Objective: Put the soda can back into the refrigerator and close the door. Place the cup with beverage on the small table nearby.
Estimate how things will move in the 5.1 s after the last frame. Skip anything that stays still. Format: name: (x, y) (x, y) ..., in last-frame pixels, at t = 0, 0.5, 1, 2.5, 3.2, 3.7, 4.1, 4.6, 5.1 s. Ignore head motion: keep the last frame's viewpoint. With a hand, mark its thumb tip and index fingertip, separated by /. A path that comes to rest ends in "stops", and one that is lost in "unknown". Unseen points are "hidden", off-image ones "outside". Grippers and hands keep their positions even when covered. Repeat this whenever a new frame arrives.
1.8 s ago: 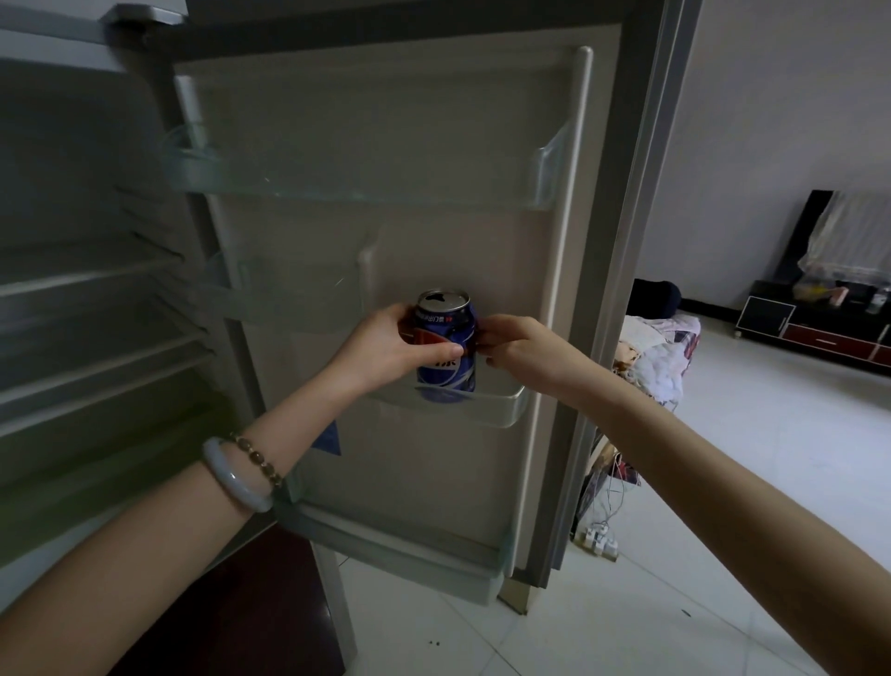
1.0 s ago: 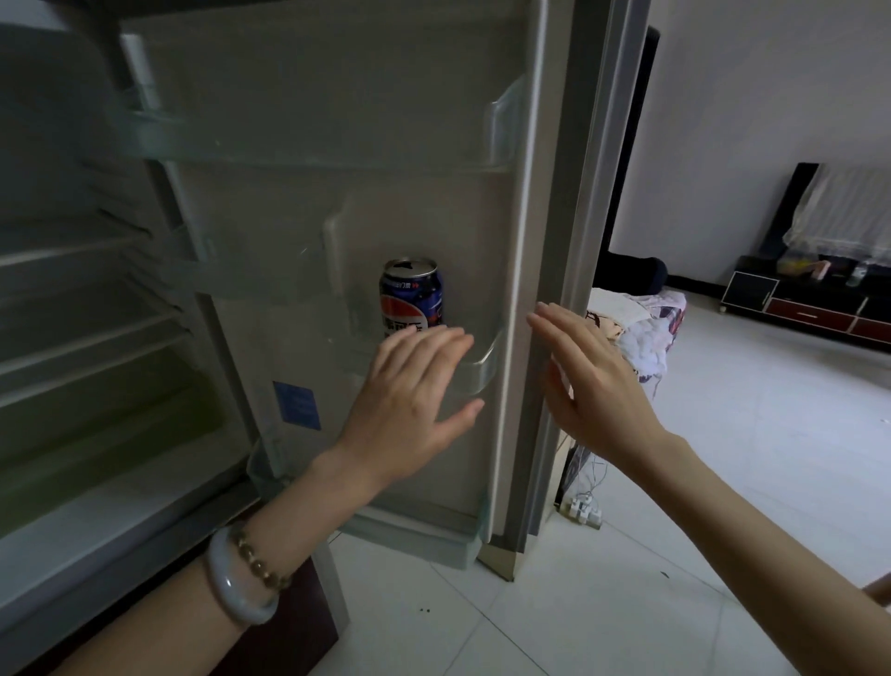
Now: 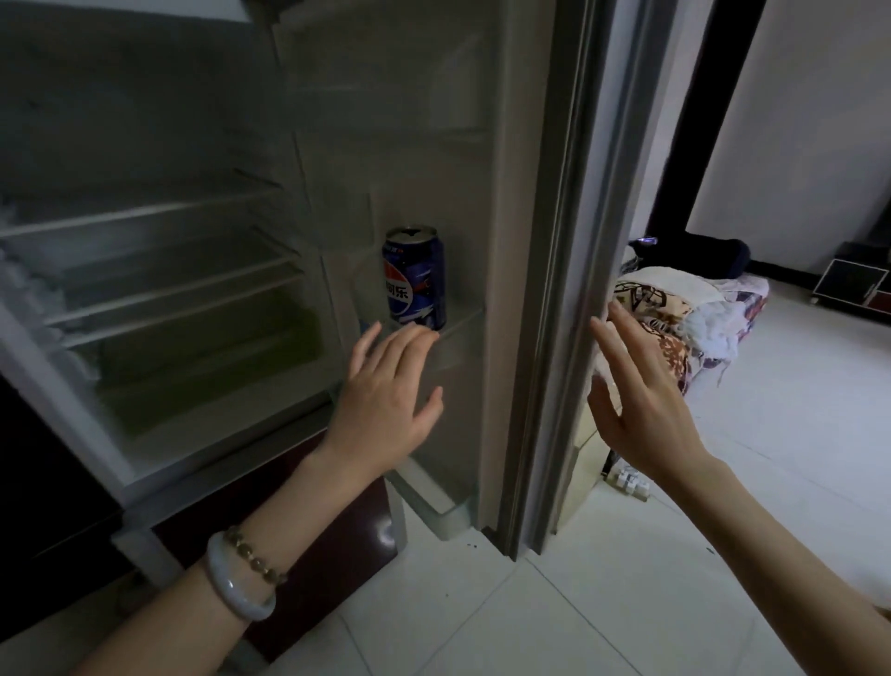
dark red upper refrigerator door: (452, 237) (307, 298) (134, 247) (118, 216) (142, 295) (142, 295) hidden hidden hidden
left hand: (440, 387)/(431, 336) (261, 489)/(230, 406) (47, 490)/outside outside (231, 491)/(251, 413) (386, 664)/(433, 578) outside outside unknown
right hand: (597, 371)/(594, 316) (365, 467)/(364, 382) (134, 451)/(71, 394) (67, 377)/(19, 337) (260, 538)/(303, 474) outside outside unknown

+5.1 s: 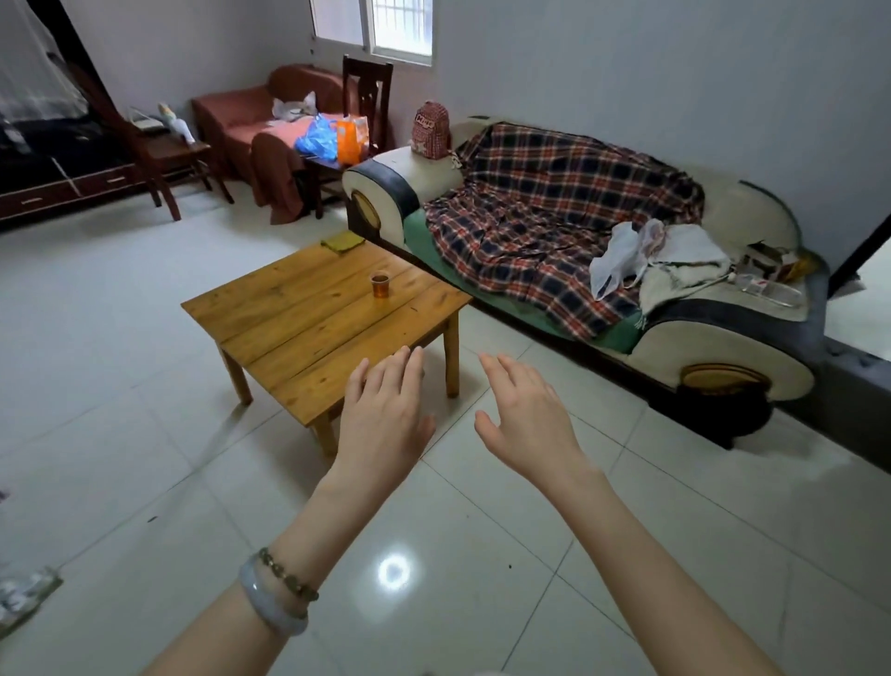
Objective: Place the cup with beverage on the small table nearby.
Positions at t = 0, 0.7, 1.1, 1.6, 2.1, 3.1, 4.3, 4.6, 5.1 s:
clear plastic cup of brown beverage: (380, 289) (380, 289) (380, 289) (380, 289) (380, 289) (374, 276) (303, 267) (257, 340) (107, 482)
left hand: (428, 425)/(410, 357) (438, 266)/(420, 230) (424, 243)/(405, 215) (392, 220)/(369, 204) (389, 240)/(357, 238) (383, 266)/(363, 265) (332, 236)/(297, 235) (295, 303)/(248, 303) (160, 428)/(71, 465)
right hand: (477, 405)/(482, 344) (465, 242)/(462, 211) (446, 218)/(439, 196) (410, 199)/(400, 182) (396, 245)/(383, 239) (381, 266)/(369, 254) (319, 239)/(291, 231) (279, 299)/(237, 304) (114, 423)/(122, 461)

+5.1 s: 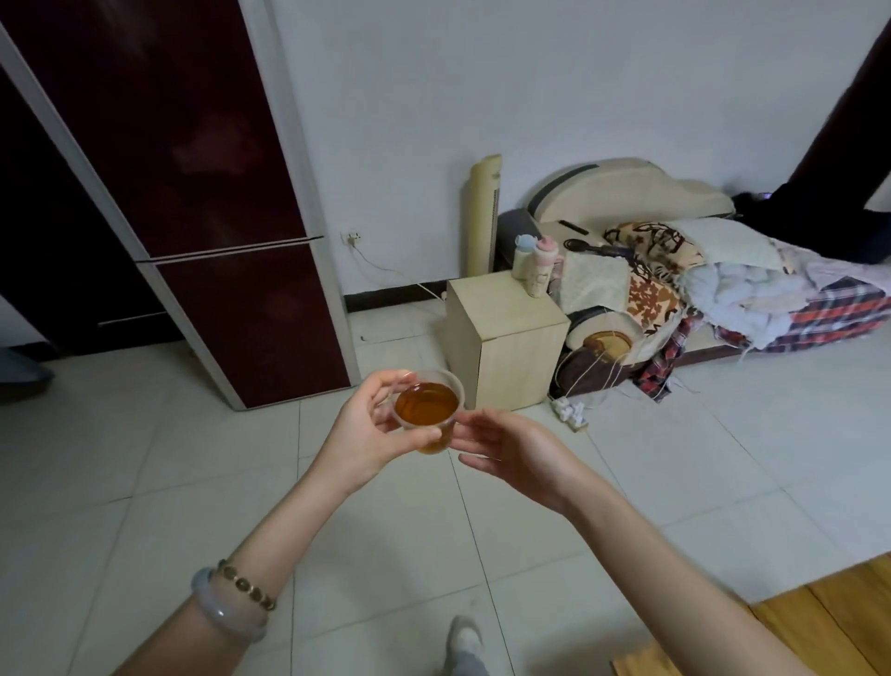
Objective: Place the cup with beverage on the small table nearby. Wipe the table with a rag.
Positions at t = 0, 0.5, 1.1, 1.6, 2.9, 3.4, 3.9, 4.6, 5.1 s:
clear plastic cup of brown beverage: (427, 408) (399, 288) (375, 213) (386, 178) (504, 208) (504, 278) (504, 293) stops
left hand: (438, 439)/(416, 382) (415, 304)/(393, 272) (382, 221)/(374, 206) (385, 186)/(388, 169) (496, 208)/(510, 197) (496, 280)/(511, 269) (497, 294)/(511, 286) (499, 230)/(523, 217) (507, 225)/(537, 200)
right hand: (476, 413)/(451, 420) (436, 282)/(416, 304) (408, 216)/(390, 234) (415, 187)/(397, 197) (522, 212)/(509, 216) (518, 284)/(508, 285) (516, 299)/(506, 301) (501, 234)/(522, 232) (509, 225)/(534, 215)

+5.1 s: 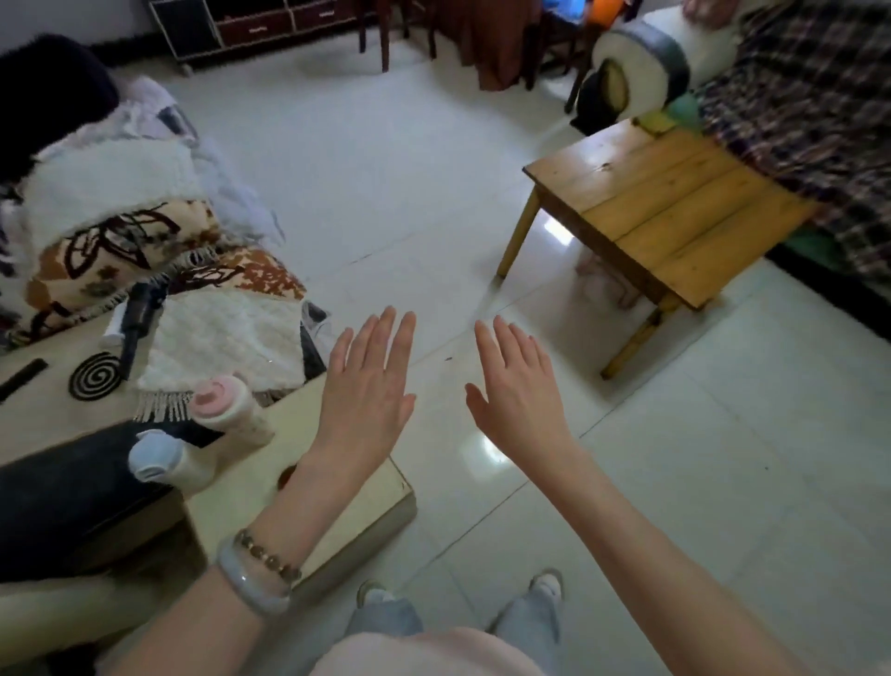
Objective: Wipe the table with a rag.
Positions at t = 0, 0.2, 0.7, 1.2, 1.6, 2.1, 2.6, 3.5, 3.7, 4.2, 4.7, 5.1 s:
left hand: (409, 403)/(402, 317) (545, 404)/(562, 317) (810, 404)/(869, 326) outside outside outside outside (829, 113)/(819, 74) (796, 108)/(787, 72) (725, 110)/(707, 89) (685, 135)/(661, 135) (680, 147)/(657, 146)
right hand: (469, 377)/(482, 312) (618, 385)/(642, 320) outside outside outside outside outside (853, 89)/(843, 61) (820, 81)/(810, 56) (724, 91)/(711, 76) (648, 127)/(636, 118) (642, 125)/(631, 118)

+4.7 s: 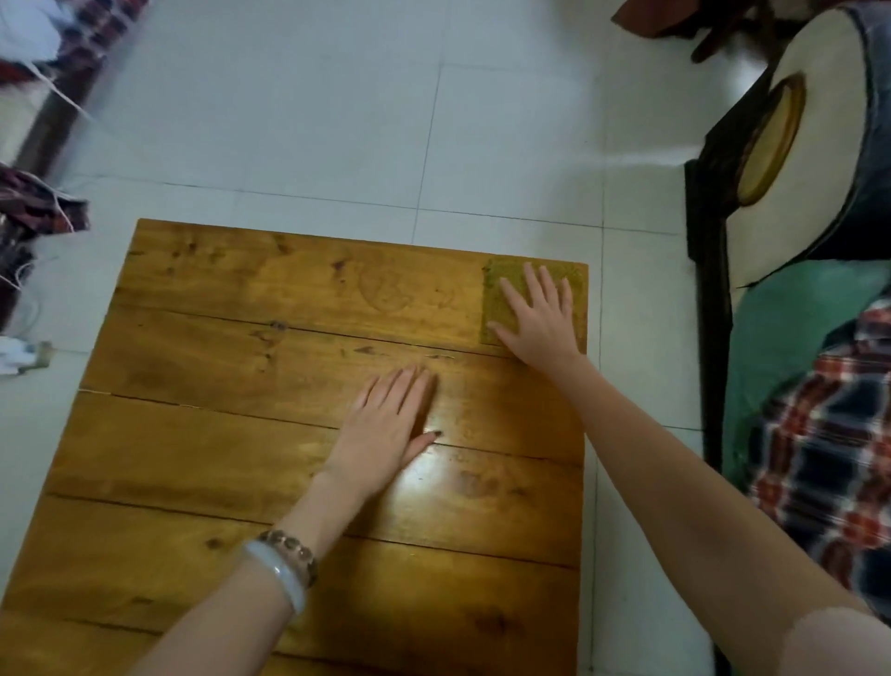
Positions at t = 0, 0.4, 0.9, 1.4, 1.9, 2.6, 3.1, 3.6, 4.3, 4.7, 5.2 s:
olive green rag: (533, 300) (536, 304) (495, 408) (452, 559) (345, 546) (319, 675) (230, 559) (273, 604) (461, 569) outside (450, 651)
left hand: (440, 431)/(418, 375) (427, 441)/(408, 387) (356, 514)/(341, 466) (267, 655)/(263, 595) outside/(194, 634) outside/(165, 645) outside/(164, 649) outside/(170, 656) outside/(213, 639) outside/(211, 650) outside/(220, 651)
right hand: (488, 322)/(504, 278) (499, 303)/(512, 268) (466, 435)/(461, 391) (416, 584)/(421, 528) (299, 572)/(313, 517) outside (200, 599)/(194, 548) (242, 658)/(229, 603) (418, 592)/(428, 535) outside/(288, 650) (395, 667)/(415, 605)

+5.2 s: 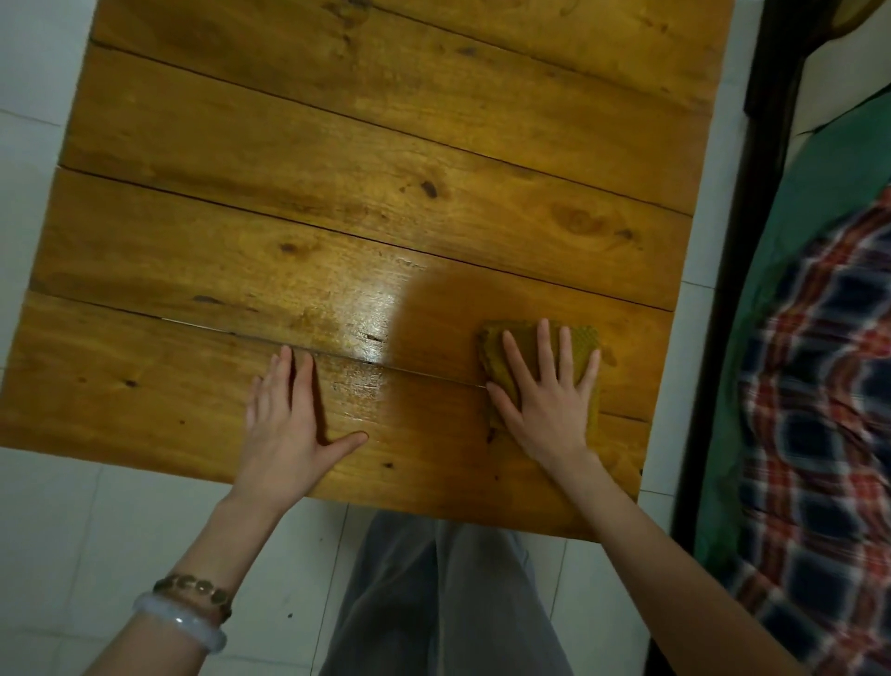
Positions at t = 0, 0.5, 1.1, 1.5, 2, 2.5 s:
olive green rag: (540, 376) (376, 228) (528, 329) (604, 181) (669, 47) (697, 15)
left hand: (371, 438)/(304, 355) (349, 430)/(285, 358) (472, 349)/(440, 284) (553, 239)/(525, 153) (571, 189)/(546, 97) (594, 166)/(570, 62)
right hand: (490, 381)/(508, 335) (327, 258)/(328, 199) (488, 340)/(493, 290) (561, 179)/(579, 135) (626, 37)/outside (633, 56)/outside

